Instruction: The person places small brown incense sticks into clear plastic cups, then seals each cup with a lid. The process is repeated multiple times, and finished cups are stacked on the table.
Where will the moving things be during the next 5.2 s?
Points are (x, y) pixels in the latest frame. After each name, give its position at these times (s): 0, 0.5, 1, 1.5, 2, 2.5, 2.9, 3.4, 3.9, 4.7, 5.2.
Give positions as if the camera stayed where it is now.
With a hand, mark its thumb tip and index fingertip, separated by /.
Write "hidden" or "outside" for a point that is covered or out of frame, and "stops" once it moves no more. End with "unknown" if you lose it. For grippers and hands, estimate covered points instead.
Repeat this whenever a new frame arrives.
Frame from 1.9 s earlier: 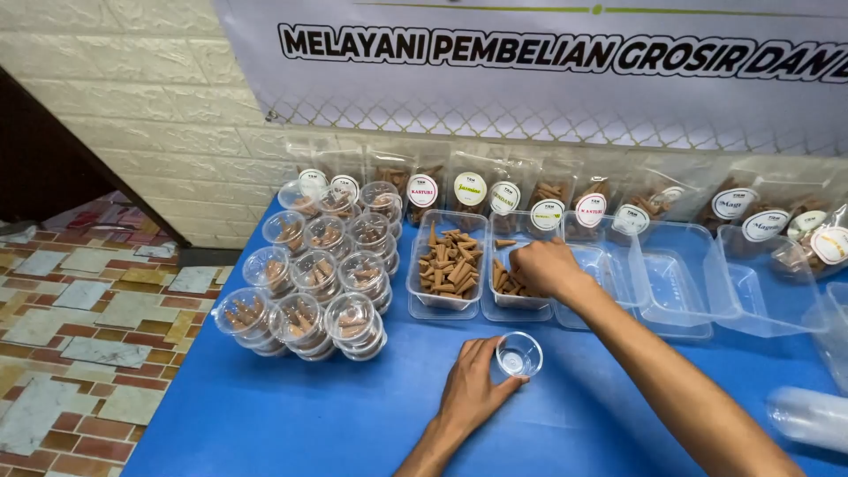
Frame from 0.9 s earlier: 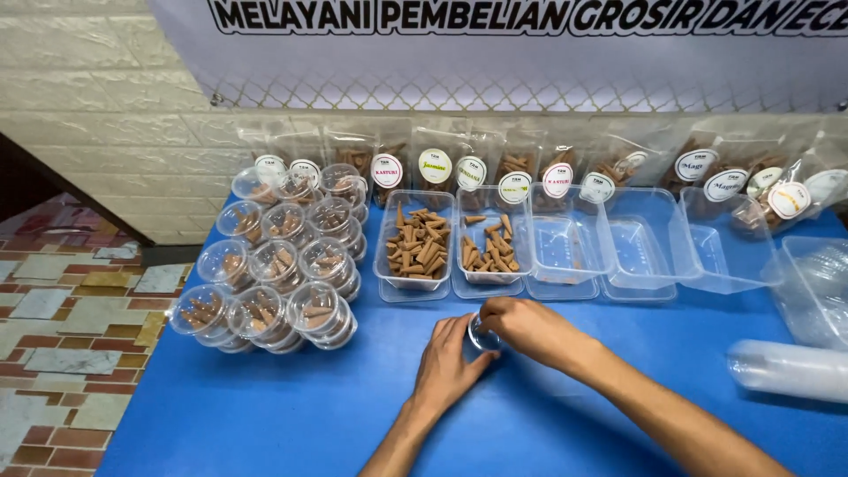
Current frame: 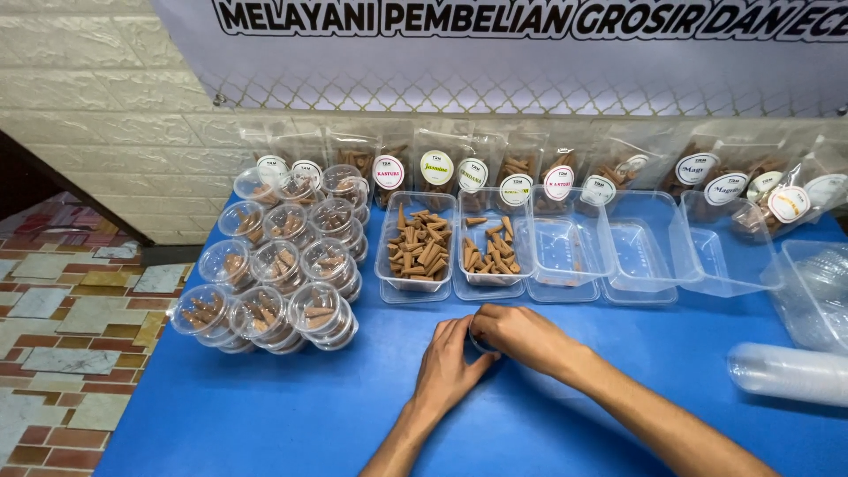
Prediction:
brown incense cone: hidden hidden hidden hidden (493, 318) (478, 331) (479, 333) (479, 329) stops
right hand: (496, 339)/(485, 339) (487, 262)/(475, 261) (470, 265)/(469, 262) (474, 238)/(474, 240) (499, 316)/(495, 315) (490, 325)/(486, 325) (486, 324)/(482, 323) (486, 325)/(487, 321) (496, 232)/(492, 223) (490, 229)/(497, 229) (494, 244)/(484, 244)

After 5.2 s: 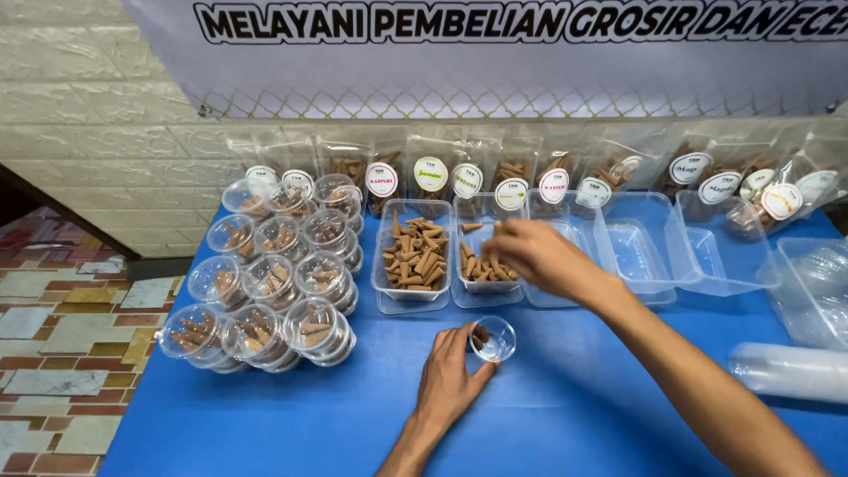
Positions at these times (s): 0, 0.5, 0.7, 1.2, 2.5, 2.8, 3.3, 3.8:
right hand: (494, 253)/(484, 253) (501, 333)/(504, 330) (497, 340)/(498, 332) (495, 340)/(499, 335) (492, 235)/(499, 235) (498, 223)/(494, 223) (511, 316)/(509, 317) (496, 340)/(503, 341)

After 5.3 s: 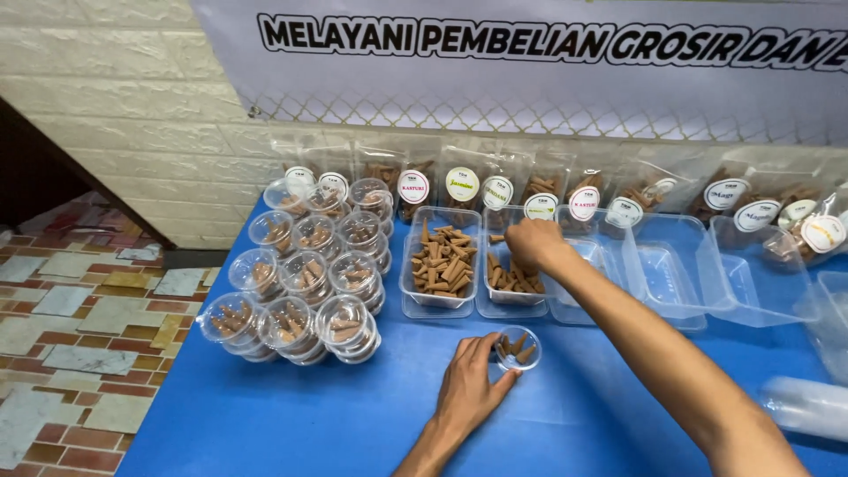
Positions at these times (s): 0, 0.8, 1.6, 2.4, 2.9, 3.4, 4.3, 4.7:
clear plastic cup: (517, 348) (516, 350) (507, 357) (520, 350) (521, 353) (520, 351) (709, 387) (746, 391)
left hand: (516, 374)/(500, 336) (517, 372)/(500, 335) (514, 375)/(503, 342) (517, 374)/(506, 336) (521, 375)/(509, 337) (516, 374)/(505, 335) (689, 406)/(693, 357) (719, 409)/(727, 361)
right hand: (529, 253)/(523, 252) (524, 309)/(510, 304) (520, 360)/(522, 365) (533, 377)/(534, 323) (527, 377)/(531, 328) (533, 376)/(534, 328) (723, 420)/(749, 375) (758, 429)/(789, 390)

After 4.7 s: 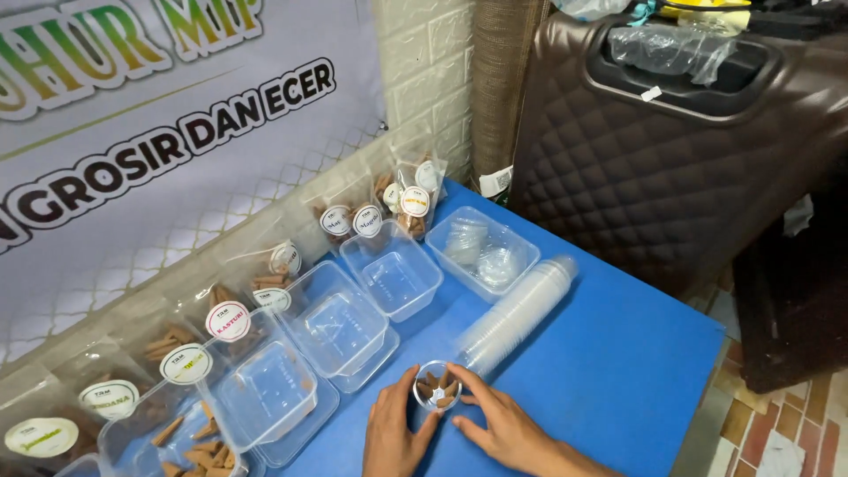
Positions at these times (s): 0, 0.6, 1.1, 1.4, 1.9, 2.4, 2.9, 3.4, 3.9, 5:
clear plastic cup: (436, 387) (436, 388) (436, 386) (436, 388) (435, 387) (339, 464) outside outside outside outside
clear plastic lid: hidden hidden hidden (493, 263) (448, 300) (349, 419) (347, 442) (324, 475) outside outside
left hand: (439, 412)/(416, 368) (438, 412)/(416, 368) (441, 410)/(417, 367) (439, 413)/(416, 368) (436, 414)/(415, 368) outside/(307, 452) outside outside outside outside
right hand: (454, 421)/(450, 365) (500, 273)/(496, 262) (510, 255)/(511, 258) (506, 257)/(507, 258) (455, 297)/(443, 283) (375, 408)/(353, 394) (344, 433)/(341, 424) (339, 466)/(338, 465) outside outside

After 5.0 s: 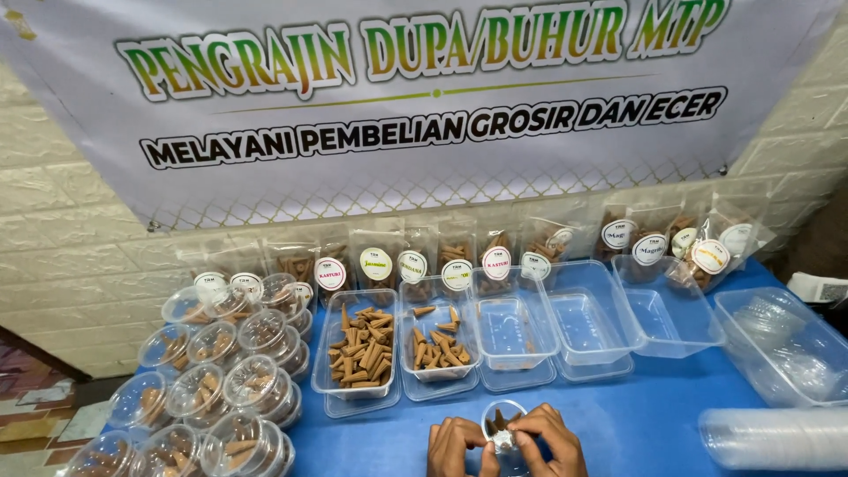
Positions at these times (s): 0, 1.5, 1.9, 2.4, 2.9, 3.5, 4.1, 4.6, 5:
clear plastic lid: (505, 447) (504, 450) (505, 450) (504, 450) (503, 447) (505, 449) (520, 422) (548, 395) (538, 395)
left hand: (490, 437)/(485, 448) (490, 427)/(486, 435) (502, 434)/(497, 435) (484, 428)/(481, 434) (488, 428)/(484, 439) (496, 432)/(490, 437) (508, 453)/(487, 407) (515, 453)/(485, 394) (515, 456)/(487, 394)
right hand: (517, 430)/(510, 429) (512, 426)/(505, 422) (511, 431)/(504, 426) (518, 423)/(509, 420) (516, 424)/(509, 422) (514, 430)/(504, 423) (540, 413)/(526, 413) (553, 393)/(556, 382) (544, 392)/(543, 387)

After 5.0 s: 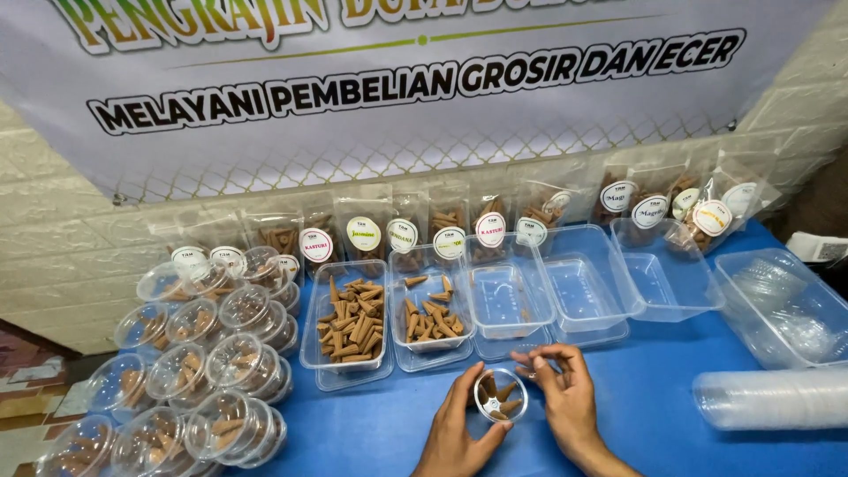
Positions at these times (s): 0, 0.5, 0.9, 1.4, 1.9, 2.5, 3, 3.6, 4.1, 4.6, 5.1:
clear plastic lid: (533, 363) (520, 372) (508, 384) (507, 384) (499, 388) stops
left hand: (509, 424)/(481, 364) (511, 424)/(480, 362) (510, 423)/(483, 364) (511, 425)/(483, 364) (509, 419)/(485, 367) (501, 408)/(481, 368) (496, 404)/(479, 366) (490, 400)/(475, 370) (492, 401)/(477, 371) (487, 398)/(486, 385) (482, 397)/(488, 382)
right hand: (539, 359)/(538, 355) (531, 370)/(528, 362) (532, 373)/(522, 364) (531, 374)/(523, 364) (520, 382)/(503, 374) (509, 393)/(493, 385) (509, 396)/(490, 383) (502, 401)/(488, 381) (506, 393)/(493, 386) (503, 394)/(494, 378) (499, 399)/(496, 384)

